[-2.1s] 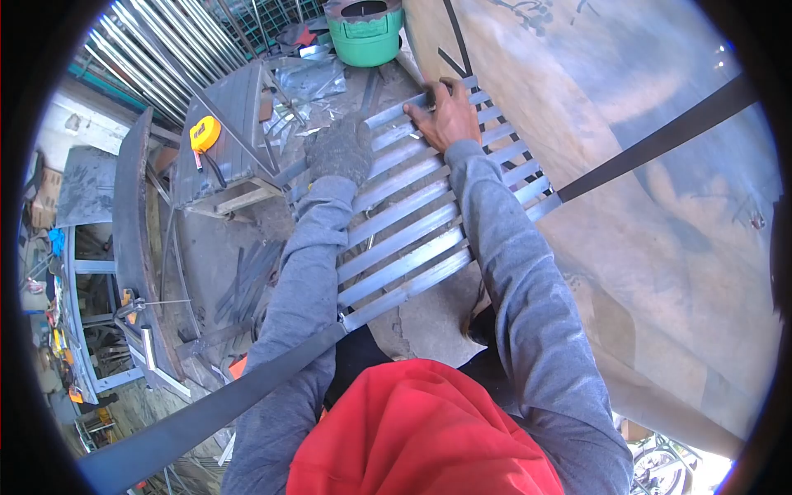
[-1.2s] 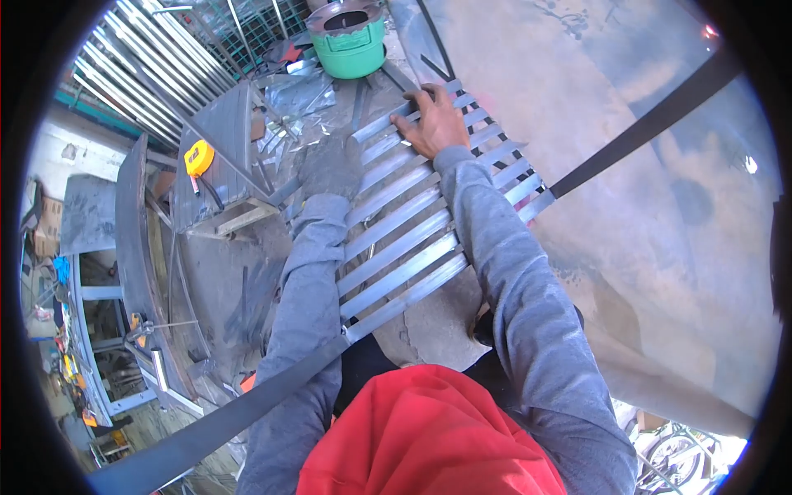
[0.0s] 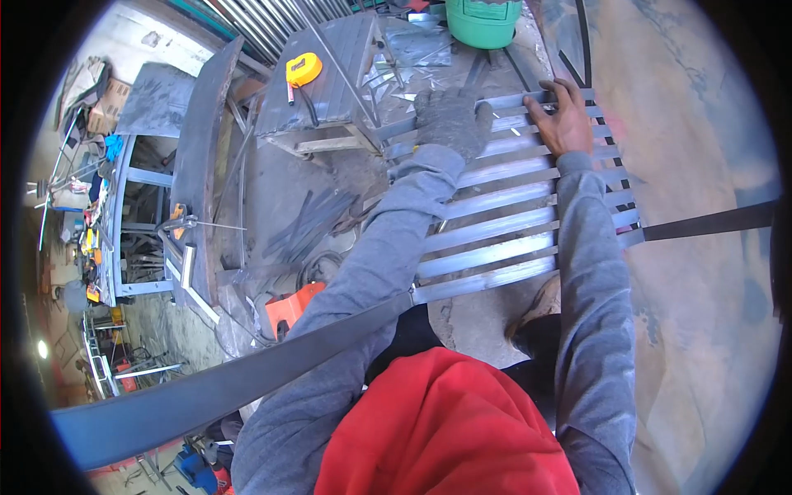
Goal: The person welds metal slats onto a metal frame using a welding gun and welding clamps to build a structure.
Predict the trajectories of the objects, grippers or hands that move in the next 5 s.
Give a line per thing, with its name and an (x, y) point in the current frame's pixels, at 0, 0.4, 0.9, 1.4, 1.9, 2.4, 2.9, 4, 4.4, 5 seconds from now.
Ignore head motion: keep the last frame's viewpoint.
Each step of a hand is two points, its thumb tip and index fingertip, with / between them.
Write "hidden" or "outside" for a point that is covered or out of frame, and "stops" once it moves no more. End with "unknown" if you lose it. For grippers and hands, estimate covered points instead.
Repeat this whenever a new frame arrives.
metal welding ground clamp: hidden hidden (338, 231) (338, 231) (338, 231) (338, 231) (345, 222) (271, 240) (303, 234) (394, 217)
left hand: (486, 110)/(475, 95) (482, 109)/(467, 84) (371, 204)/(361, 184) (358, 295)/(359, 289) (322, 293)/(321, 288) (353, 212)/(370, 224) (360, 209)/(349, 226) (286, 248)/(281, 233) (309, 240)/(311, 219) (390, 249)/(393, 242)
right hand: (531, 100)/(547, 84) (529, 99)/(546, 81) (527, 101)/(541, 86) (537, 91)/(536, 81) (527, 99)/(534, 85) stops

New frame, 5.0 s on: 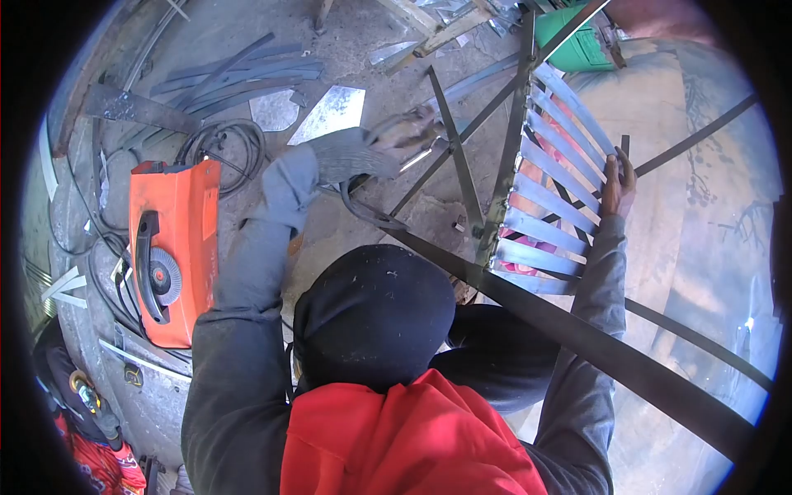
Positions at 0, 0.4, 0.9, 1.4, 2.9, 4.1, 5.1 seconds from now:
metal welding ground clamp: (403, 134) (423, 150) (431, 143) (431, 145) (416, 181) stops
left hand: (381, 169)/(377, 161) (401, 187)/(380, 173) (411, 175)/(390, 160) (414, 160)/(397, 137) unknown

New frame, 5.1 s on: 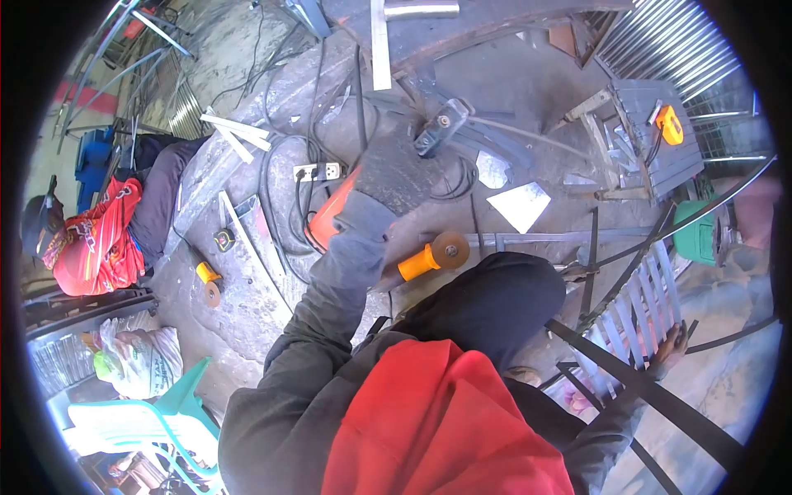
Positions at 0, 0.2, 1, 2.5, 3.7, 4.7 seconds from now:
welding electrode holder with rod and cable: (439, 129) (492, 159) (501, 157) (221, 276) (113, 213) hidden
left hand: (445, 152)/(426, 127) (514, 186)/(493, 160) (530, 188)/(523, 176) (221, 139)/(213, 213) (112, 200)/(131, 168) unknown
right hand: (677, 325)/(683, 320) (678, 324)/(684, 319) (677, 327)/(684, 322) outside/(624, 486) outside (321, 338)/(342, 313)

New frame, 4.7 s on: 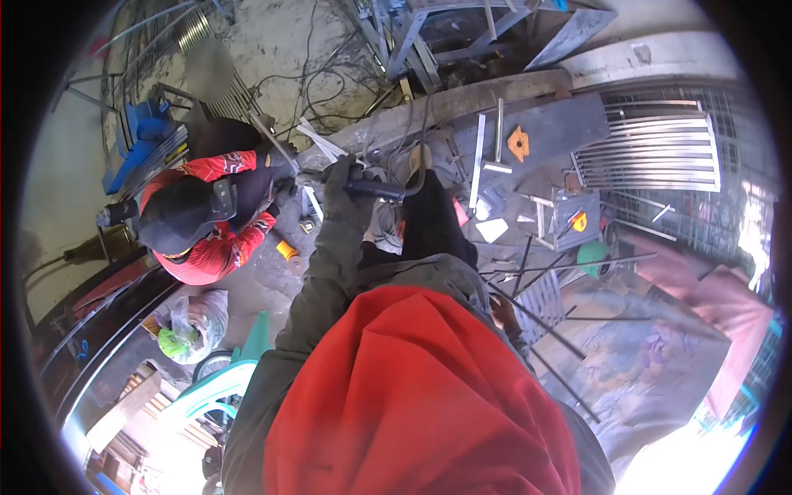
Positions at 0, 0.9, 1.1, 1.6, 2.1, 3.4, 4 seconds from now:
welding electrode holder with rod and cable: (353, 187) (386, 53) (385, 54) (383, 58) (336, 237) (428, 298) (496, 415)
left hand: (340, 159)/(351, 161) (384, 48)/(403, 47) unknown
right hand: (486, 297)/(482, 292) (461, 99)/(468, 97) (484, 101)/(491, 104) (522, 56)/(516, 63) (668, 230)/(640, 210) (494, 389)/(491, 389) (494, 434)/(488, 434)

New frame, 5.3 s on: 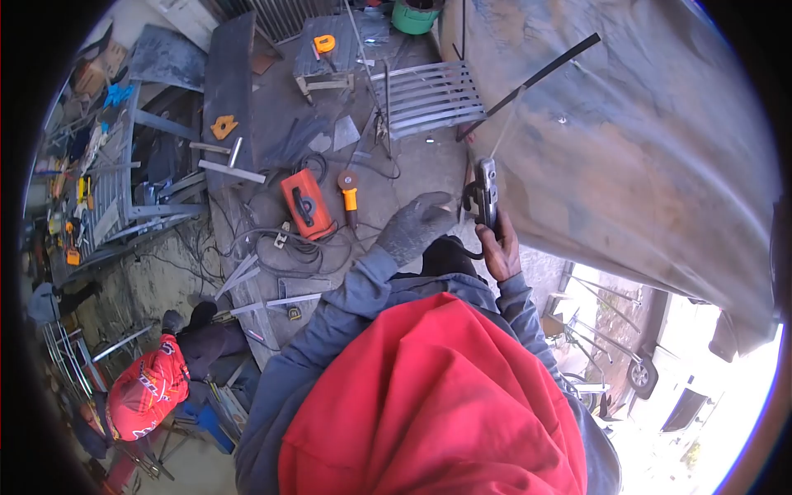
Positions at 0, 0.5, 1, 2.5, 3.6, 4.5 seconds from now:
welding electrode holder with rod and cable: (486, 196) (516, 108) (473, 87) (463, 94) stops
left hand: (450, 220)/(446, 199) (428, 153)/(418, 151) (382, 155)/(377, 158) (360, 131)/(354, 122) (358, 118)/(360, 105) (436, 83)/(433, 76)
right hand: (479, 226)/(484, 209) (511, 122)/(513, 123) (467, 100)/(468, 101) (455, 104)/(456, 103) stops

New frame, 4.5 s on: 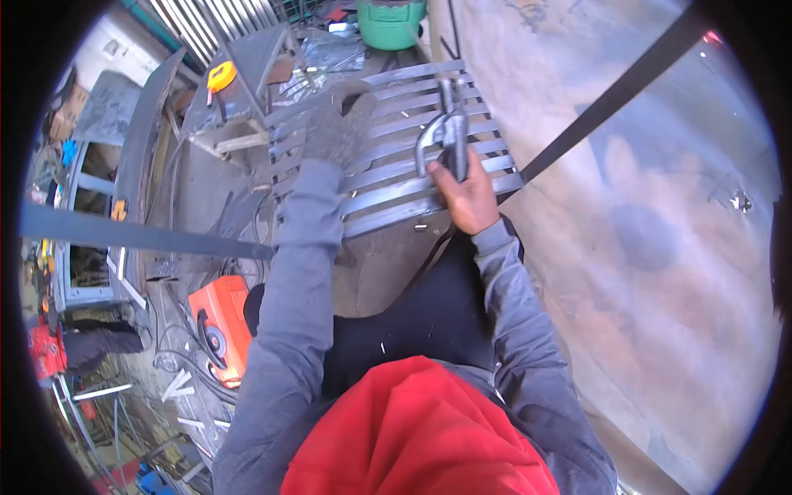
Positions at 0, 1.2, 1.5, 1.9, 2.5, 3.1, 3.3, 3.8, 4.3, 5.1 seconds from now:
left hand: (373, 108)/(367, 94) (382, 75)/(374, 71) (383, 75)/(375, 71) (380, 75)/(373, 69) (381, 76)/(375, 69) (375, 75)/(373, 71) (375, 76)/(375, 71) (375, 79)/(374, 74) (370, 79)/(367, 74) (379, 75)/(372, 71)

